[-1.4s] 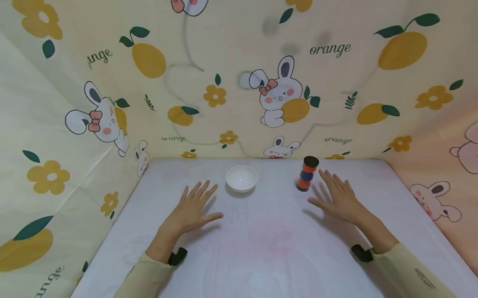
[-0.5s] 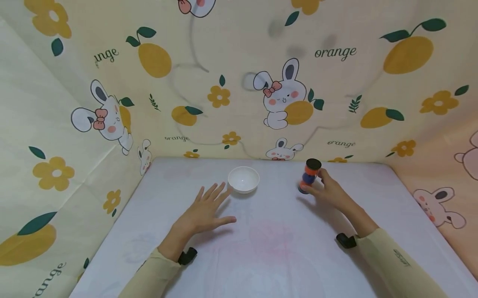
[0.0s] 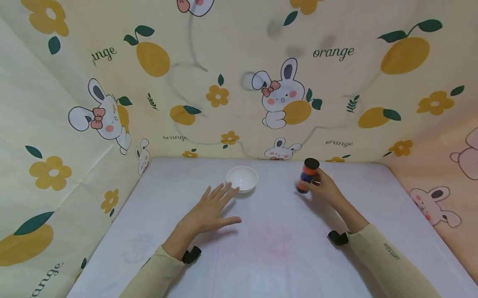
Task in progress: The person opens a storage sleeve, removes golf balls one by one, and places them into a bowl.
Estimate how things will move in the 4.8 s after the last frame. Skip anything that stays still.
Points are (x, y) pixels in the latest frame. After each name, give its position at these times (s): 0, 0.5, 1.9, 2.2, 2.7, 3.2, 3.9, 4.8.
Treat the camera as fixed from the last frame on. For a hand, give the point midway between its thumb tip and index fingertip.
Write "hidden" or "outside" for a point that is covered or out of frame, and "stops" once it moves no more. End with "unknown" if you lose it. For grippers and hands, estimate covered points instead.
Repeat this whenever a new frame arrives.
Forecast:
clear plastic sleeve: (307, 176) (306, 181) (300, 202) (298, 203) (296, 206) (292, 208) (289, 210) (286, 214)
black round cap: (311, 164) (309, 169) (290, 190) (286, 192) (280, 196) (275, 200) (271, 204) (268, 209)
orange golf ball: (309, 171) (308, 176) (295, 197) (293, 199) (287, 202) (283, 204) (280, 207) (277, 211)
blue golf ball: (306, 177) (306, 183) (301, 205) (299, 205) (297, 207) (294, 209) (292, 212) (288, 214)
orange golf ball: (303, 185) (303, 191) hidden (309, 210) (307, 211) (304, 213) (301, 215) (299, 217)
left hand: (244, 203) (248, 204) (266, 200) (271, 199) (277, 200) (280, 202) (280, 206) (276, 211)
right hand: (307, 176) (307, 181) (298, 204) (296, 205) (293, 209) (290, 211) (288, 213) (285, 216)

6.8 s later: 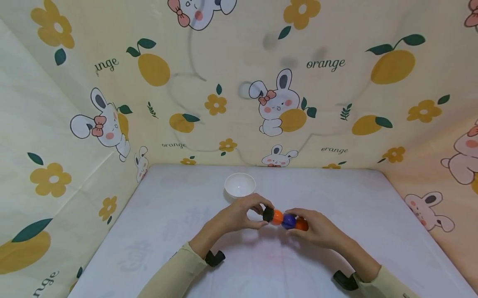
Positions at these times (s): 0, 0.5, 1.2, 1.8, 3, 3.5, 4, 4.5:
black round cap: (268, 214) (268, 212) (268, 211) (260, 203) (244, 222) (239, 226) (237, 229) (239, 233)
left hand: (274, 216) (276, 213) (275, 213) (268, 205) (248, 222) (243, 225) (242, 224) (257, 215)

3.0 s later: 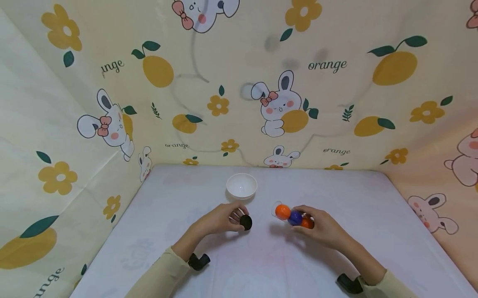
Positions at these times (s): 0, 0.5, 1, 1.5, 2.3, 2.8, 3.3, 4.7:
black round cap: (246, 222) (240, 226) (239, 229) stops
orange golf ball: (282, 212) (283, 213) (283, 211) (281, 213) (277, 214) stops
left hand: (250, 222) (244, 225) (244, 224) (259, 215) (271, 214) stops

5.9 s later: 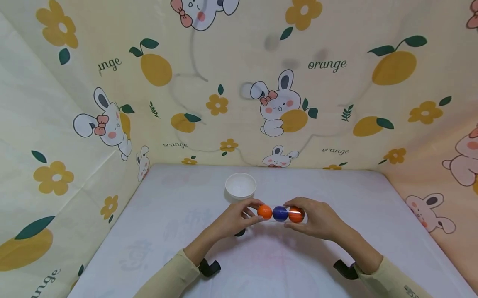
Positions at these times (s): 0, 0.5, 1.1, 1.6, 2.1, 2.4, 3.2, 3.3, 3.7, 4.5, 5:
orange golf ball: (264, 212) (263, 211) (255, 202) (244, 191) stops
left hand: (268, 212) (268, 211) (258, 202) (249, 192) (246, 189) (245, 189) (249, 197) (250, 199) (255, 204) (264, 214) (266, 215)

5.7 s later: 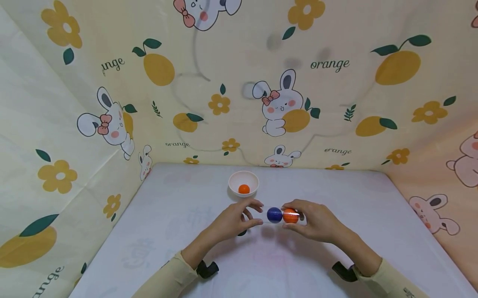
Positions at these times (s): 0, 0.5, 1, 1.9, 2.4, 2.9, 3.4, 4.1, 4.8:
blue golf ball: (275, 215) (274, 215) (275, 216) (264, 216) (263, 216) (261, 215) (259, 213) (253, 204) (246, 191)
orange golf ball: (291, 215) (291, 216) (291, 217) (278, 217) (278, 217) (279, 216) (279, 217) (277, 220) (277, 222)
left hand: (268, 215) (268, 214) (268, 215) (269, 217) (268, 216) (266, 215) (263, 214) (257, 204) (250, 191)

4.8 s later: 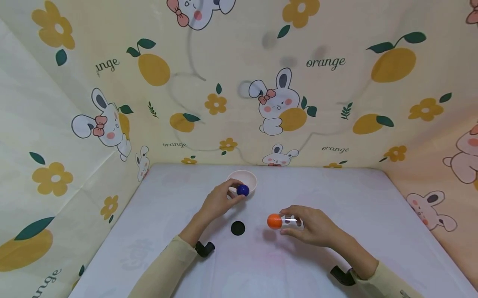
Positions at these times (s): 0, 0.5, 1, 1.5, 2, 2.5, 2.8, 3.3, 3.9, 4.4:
left hand: (248, 191) (245, 186) (242, 185) (243, 189) (245, 196) (249, 204) (253, 209) (259, 214) (263, 218) (264, 218)

